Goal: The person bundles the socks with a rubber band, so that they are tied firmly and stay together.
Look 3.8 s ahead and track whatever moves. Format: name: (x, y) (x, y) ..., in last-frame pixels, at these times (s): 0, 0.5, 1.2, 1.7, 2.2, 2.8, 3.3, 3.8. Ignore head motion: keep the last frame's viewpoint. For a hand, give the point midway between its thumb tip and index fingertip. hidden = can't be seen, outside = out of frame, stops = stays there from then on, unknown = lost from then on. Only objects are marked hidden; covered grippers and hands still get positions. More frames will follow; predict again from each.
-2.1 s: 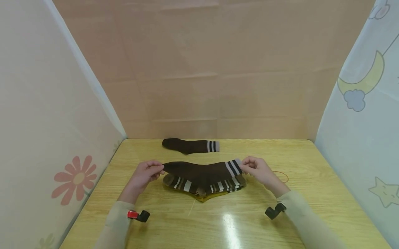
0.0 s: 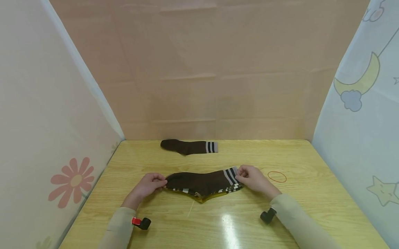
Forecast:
left hand: (168, 184) (168, 184) (168, 187) (168, 187) (166, 183) (166, 171) (167, 160) (164, 152)
right hand: (241, 179) (240, 177) (240, 175) (241, 174) (244, 171) (240, 164) (236, 158) (227, 153)

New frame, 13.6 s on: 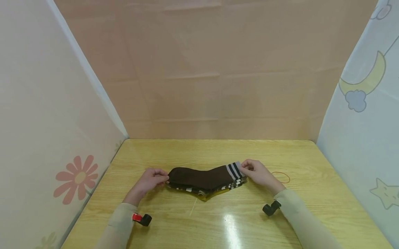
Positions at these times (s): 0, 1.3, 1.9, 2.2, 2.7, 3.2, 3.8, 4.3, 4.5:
dark brown sock with gray striped cuff: (205, 178) (205, 178) (198, 175) stops
left hand: (170, 179) (169, 171) (200, 167) (219, 169) (229, 173) (232, 180) stops
right hand: (244, 171) (245, 172) (255, 172) (262, 172) (273, 170) (282, 172) stops

